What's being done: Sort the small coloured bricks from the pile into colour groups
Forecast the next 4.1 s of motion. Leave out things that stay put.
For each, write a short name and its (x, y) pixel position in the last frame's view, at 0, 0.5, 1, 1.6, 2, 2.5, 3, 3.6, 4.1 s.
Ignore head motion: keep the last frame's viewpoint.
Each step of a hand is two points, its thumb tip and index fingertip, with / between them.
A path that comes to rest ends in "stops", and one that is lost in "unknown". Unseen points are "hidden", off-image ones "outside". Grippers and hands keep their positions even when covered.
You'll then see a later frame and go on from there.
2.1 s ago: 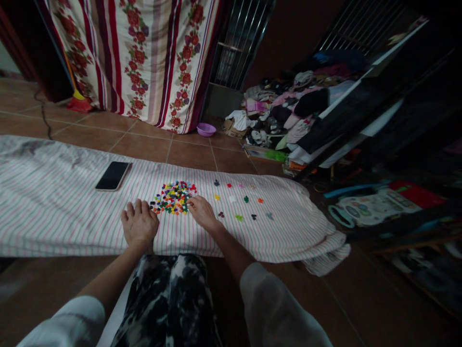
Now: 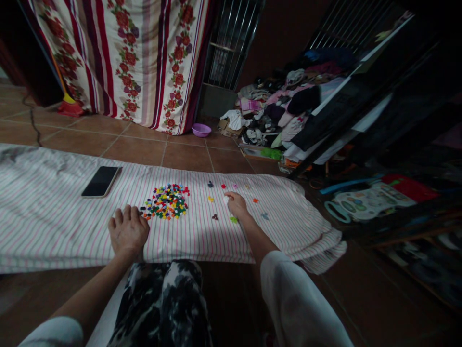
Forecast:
small brown brick: hidden hidden hidden hidden hidden (185, 209) (188, 209) (214, 216) (211, 215)
right hand: (232, 199)/(224, 195) (232, 200)/(224, 195) (216, 194)/(210, 189) (191, 214)/(185, 207) (189, 212)/(185, 205) (187, 210)/(185, 209) (191, 212)/(188, 209) (218, 215)/(213, 213) (215, 217)/(211, 210)

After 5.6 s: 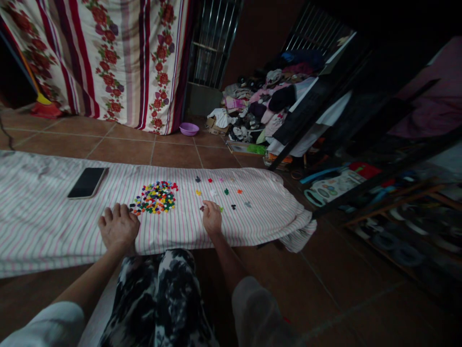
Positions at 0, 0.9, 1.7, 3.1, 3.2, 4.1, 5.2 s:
small dark green brick: hidden hidden hidden (175, 201) (175, 201) (230, 192) (229, 192)
right hand: (208, 208)/(202, 203) (206, 208)/(201, 202) (176, 207)/(171, 202) (177, 204)/(173, 200) (177, 205)/(173, 200) (233, 192)/(230, 188) (232, 195)/(228, 189)

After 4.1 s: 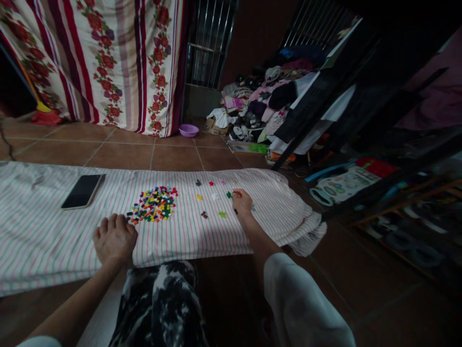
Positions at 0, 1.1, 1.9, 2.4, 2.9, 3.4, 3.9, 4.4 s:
small red brick: hidden hidden hidden (173, 205) (178, 205) (179, 205) (178, 204) (183, 198)
right hand: (235, 195)/(232, 191) (235, 198)/(230, 191) (187, 203)/(181, 197) (177, 207)/(173, 204) (178, 207)/(176, 205) (180, 207)/(177, 205) (179, 207)/(178, 204) (183, 200)/(182, 198)

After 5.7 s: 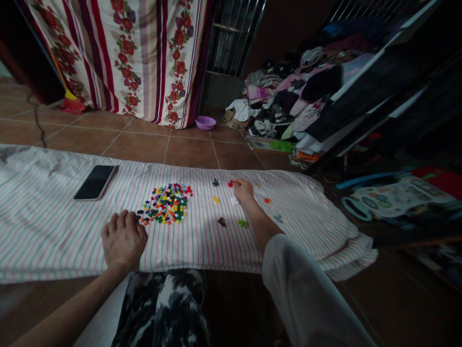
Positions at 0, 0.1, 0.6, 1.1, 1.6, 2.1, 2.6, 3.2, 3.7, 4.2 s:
small red brick: hidden hidden hidden (189, 190) (192, 194) (192, 195) (212, 185) (236, 185) stops
right hand: (237, 185)/(232, 182) (238, 185)/(232, 182) (236, 182)/(232, 174) (193, 194)/(191, 191) (191, 196)/(190, 195) (193, 200)/(191, 198) (214, 188)/(208, 184) (239, 187)/(235, 180) (237, 188)/(232, 181) (236, 187)/(231, 181)

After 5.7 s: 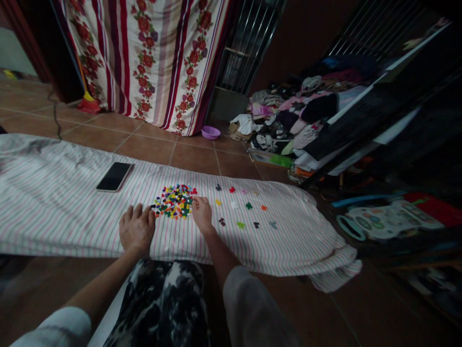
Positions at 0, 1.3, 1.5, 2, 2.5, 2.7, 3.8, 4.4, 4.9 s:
small dark grey brick: (193, 200) (192, 197) (194, 198) (196, 198) (211, 189) (220, 187) hidden (219, 187) (219, 187)
left hand: (151, 213)/(149, 208) (149, 213)/(147, 216) stops
right hand: (195, 203)/(190, 199) (195, 200)/(192, 197) (197, 199)/(193, 196) (197, 201)/(196, 197) (214, 191)/(211, 187) (223, 188)/(220, 185) (213, 188)/(208, 185) (195, 199)/(190, 194) (194, 199)/(190, 197)

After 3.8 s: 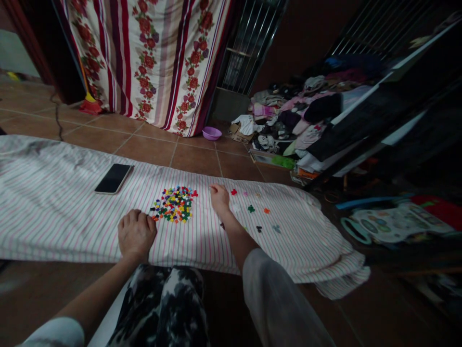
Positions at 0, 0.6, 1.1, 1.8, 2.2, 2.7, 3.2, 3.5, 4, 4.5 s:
small red brick: hidden (194, 198) (193, 199) (197, 197) (209, 191) (238, 194) stops
right hand: (214, 190)/(208, 187) (196, 202)/(190, 197) (194, 202)/(190, 199) (198, 200)/(197, 197) (209, 195)/(207, 190) (238, 195)/(235, 191) unknown

